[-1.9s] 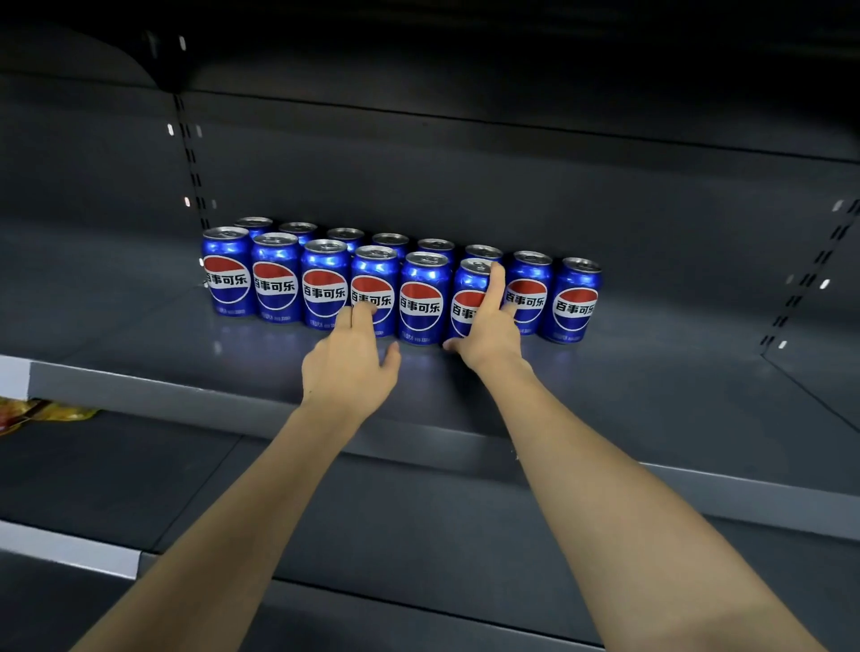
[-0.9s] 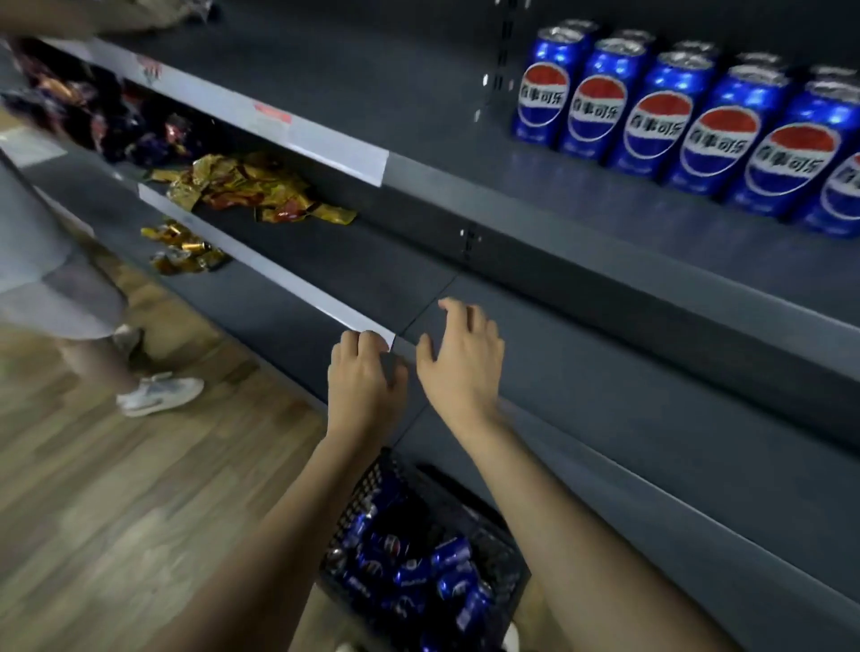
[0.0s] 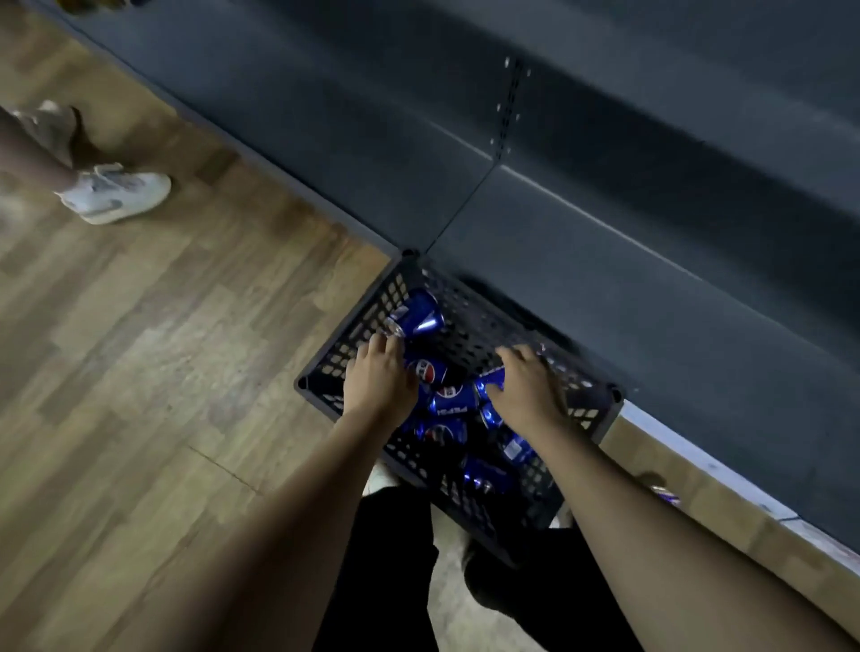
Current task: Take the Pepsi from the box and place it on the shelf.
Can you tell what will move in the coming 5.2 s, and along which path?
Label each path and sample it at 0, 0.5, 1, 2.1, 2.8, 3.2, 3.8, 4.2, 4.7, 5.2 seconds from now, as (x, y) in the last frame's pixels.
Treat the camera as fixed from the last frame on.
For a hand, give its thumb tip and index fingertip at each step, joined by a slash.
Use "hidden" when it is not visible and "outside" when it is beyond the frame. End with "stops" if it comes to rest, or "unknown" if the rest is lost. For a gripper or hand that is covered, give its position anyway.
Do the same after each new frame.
blue Pepsi can: (427, 371) (427, 371) (421, 376) (408, 366) hidden hidden hidden hidden hidden hidden
left hand: (410, 363)/(397, 337) (425, 396)/(424, 367) (423, 387)/(420, 362) (414, 398)/(388, 348) unknown
right hand: (488, 379)/(498, 343) (470, 408)/(468, 371) (462, 410)/(451, 374) (480, 409)/(462, 358) (629, 247)/outside unknown

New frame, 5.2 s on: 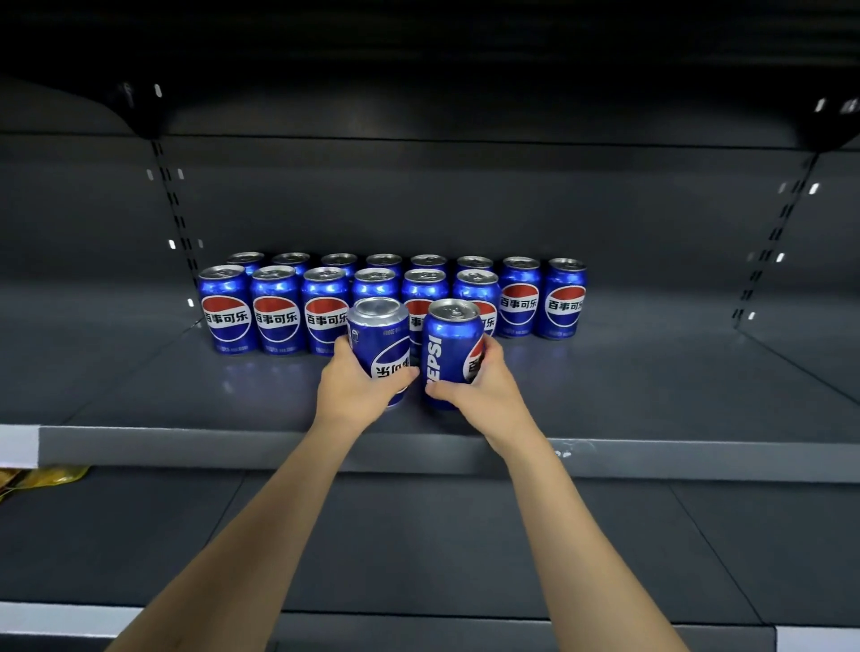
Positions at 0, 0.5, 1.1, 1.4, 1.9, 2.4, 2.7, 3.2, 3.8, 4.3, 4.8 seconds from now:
blue Pepsi can: (382, 348) (404, 340) (466, 337) (466, 335) (465, 334) (471, 337) (467, 365) (486, 351) (575, 328) (579, 321) (571, 316)
blue Pepsi can: (453, 352) (514, 336) (531, 318) (522, 317) stops
left hand: (416, 370)/(370, 340) (441, 354)/(389, 335) (496, 356)/(450, 336) (497, 357)/(449, 336) (497, 356)/(448, 332) (493, 365)/(456, 330) (476, 392)/(455, 369) (484, 368)/(482, 328) (542, 375)/(545, 252) (545, 341)/(532, 270) (544, 339)/(531, 270)
right hand: (425, 390)/(465, 333) (475, 360)/(527, 333) (498, 337)/(546, 314) (509, 352)/(543, 312) (500, 353)/(543, 307) (534, 358)/(545, 303) (524, 360)/(514, 282) (468, 392)/(492, 310) (542, 361)/(582, 332) (548, 343)/(583, 326) (540, 343)/(577, 325)

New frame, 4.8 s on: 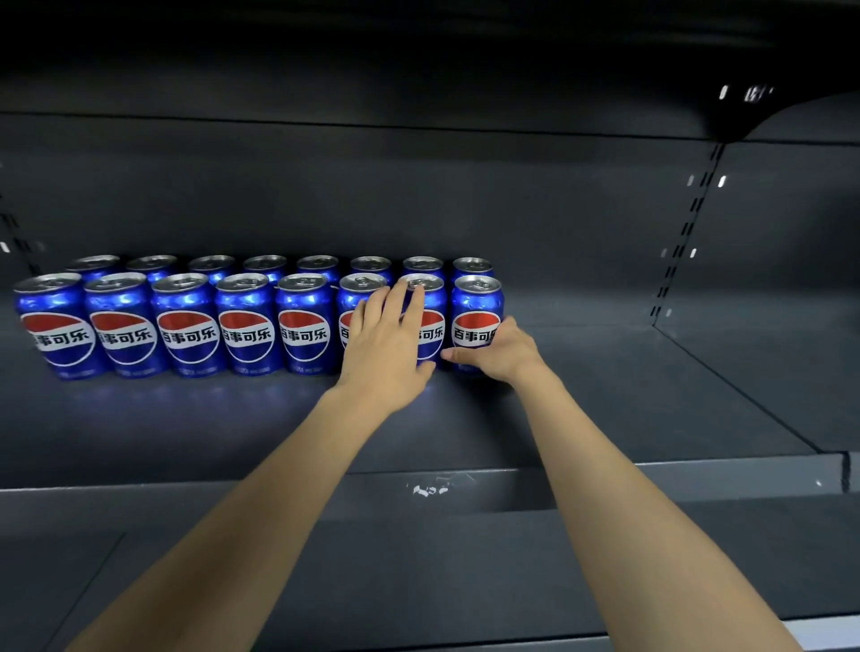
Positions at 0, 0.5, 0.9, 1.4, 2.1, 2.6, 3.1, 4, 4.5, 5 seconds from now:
left hand: (435, 351)/(418, 274) (434, 353)/(415, 278) (379, 377)/(350, 334) outside outside outside outside outside outside outside
right hand: (439, 353)/(486, 330) (438, 354)/(502, 331) (392, 389)/(448, 356) outside/(266, 606) outside outside outside outside outside outside

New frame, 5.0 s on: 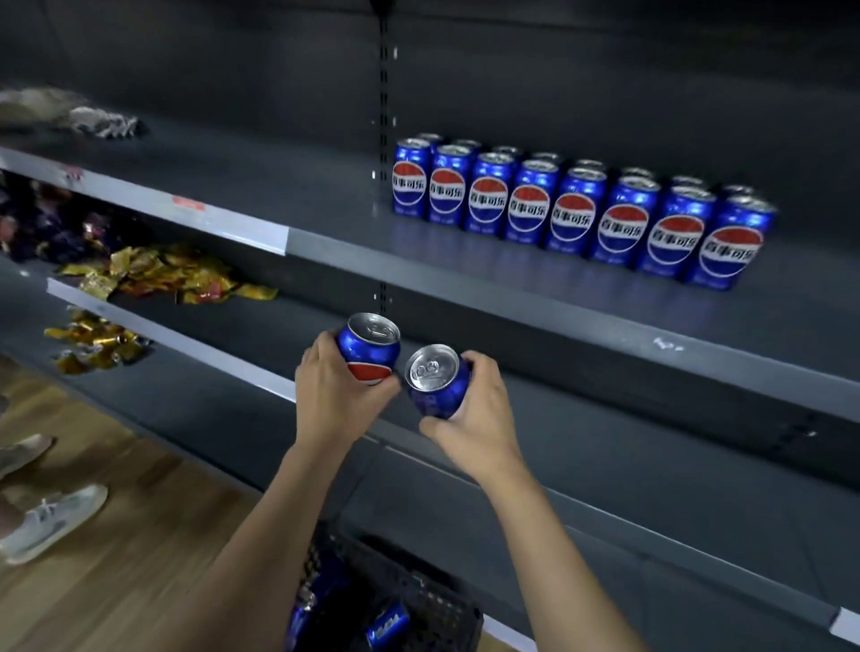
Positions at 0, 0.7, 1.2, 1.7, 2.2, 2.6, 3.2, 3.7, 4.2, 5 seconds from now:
blue Pepsi can: (365, 355) (386, 197) (431, 191) (434, 208) (411, 205) (383, 199) (398, 192) (390, 181) stops
blue Pepsi can: (438, 382) (481, 225) (511, 217) (499, 227) (476, 216) (438, 213) (439, 211) (440, 212) (483, 211) (499, 224)
left hand: (395, 378)/(350, 340) (425, 201)/(392, 166) (459, 196)/(437, 173) (462, 216)/(426, 181) (432, 218)/(408, 197) (400, 211)/(381, 191) (412, 207)/(396, 190) (395, 185)/(369, 161) (464, 185)/(441, 192) (516, 217)/(534, 183)
right hand: (424, 421)/(454, 357) (438, 236)/(502, 188) (481, 222)/(519, 189) (471, 231)/(506, 201) (448, 222)/(483, 189) (412, 217)/(448, 189) (413, 217)/(450, 193) (409, 238)/(444, 213) (476, 247)/(517, 210) (479, 258)/(519, 230)

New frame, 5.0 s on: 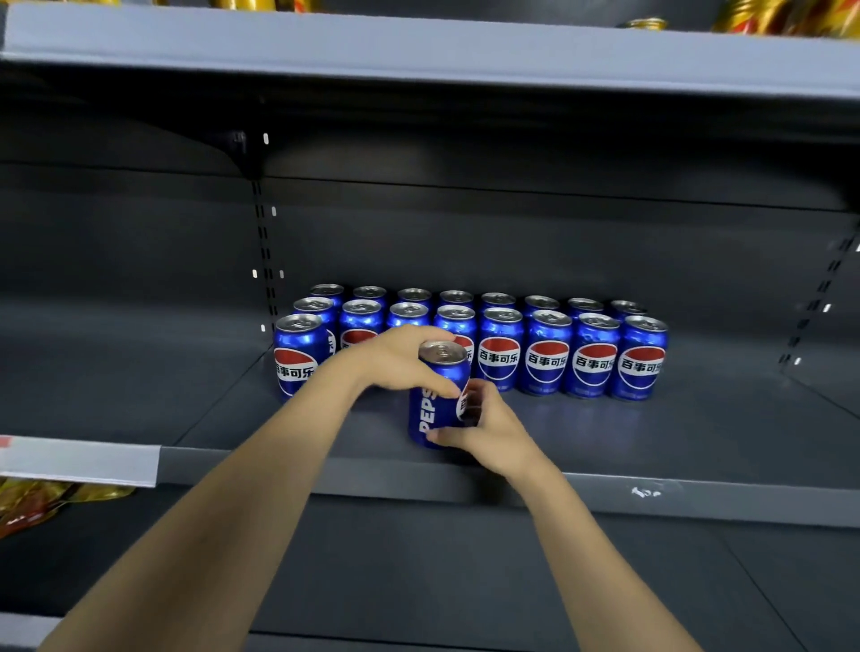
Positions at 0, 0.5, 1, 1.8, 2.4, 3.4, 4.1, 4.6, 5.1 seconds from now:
blue Pepsi can: (439, 393) (434, 396) (381, 385) (359, 362) stops
left hand: (461, 389)/(465, 342) (438, 395)/(462, 332) (327, 390)/(312, 356) (286, 417)/(276, 389) (278, 460)/(270, 431) outside outside outside outside
right hand: (426, 435)/(455, 385) (422, 442)/(422, 393) (356, 426)/(391, 383) (329, 399)/(381, 362) (332, 423)/(395, 358) outside outside outside outside

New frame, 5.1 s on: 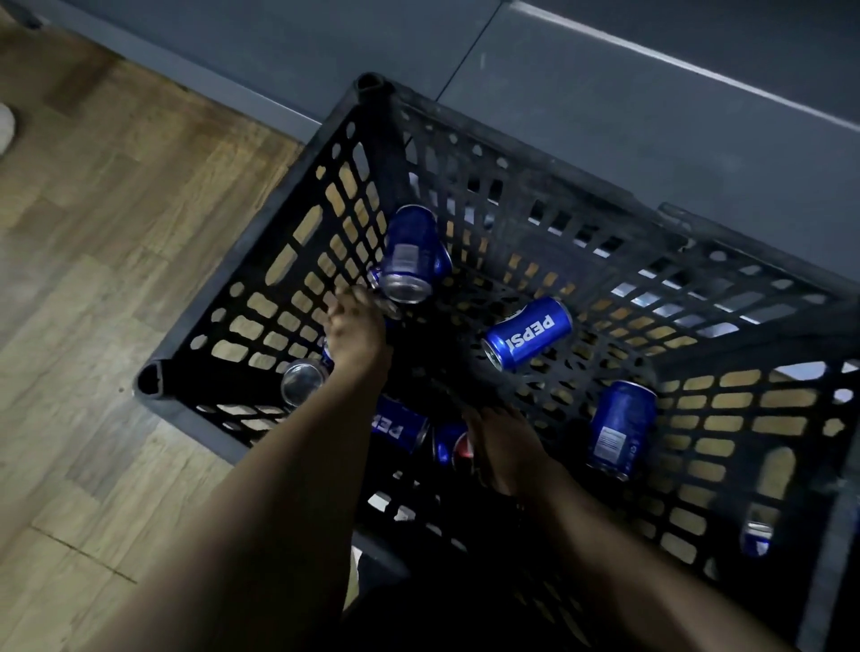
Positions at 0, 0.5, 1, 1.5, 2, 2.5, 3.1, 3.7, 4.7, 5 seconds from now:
blue Pepsi can: (360, 312) (411, 331) hidden hidden hidden hidden hidden hidden hidden hidden
blue Pepsi can: (466, 448) (523, 427) hidden hidden hidden hidden hidden hidden hidden hidden
left hand: (377, 340)/(353, 289) (425, 382)/(380, 287) unknown
right hand: (465, 459)/(460, 394) (510, 463)/(529, 370) unknown

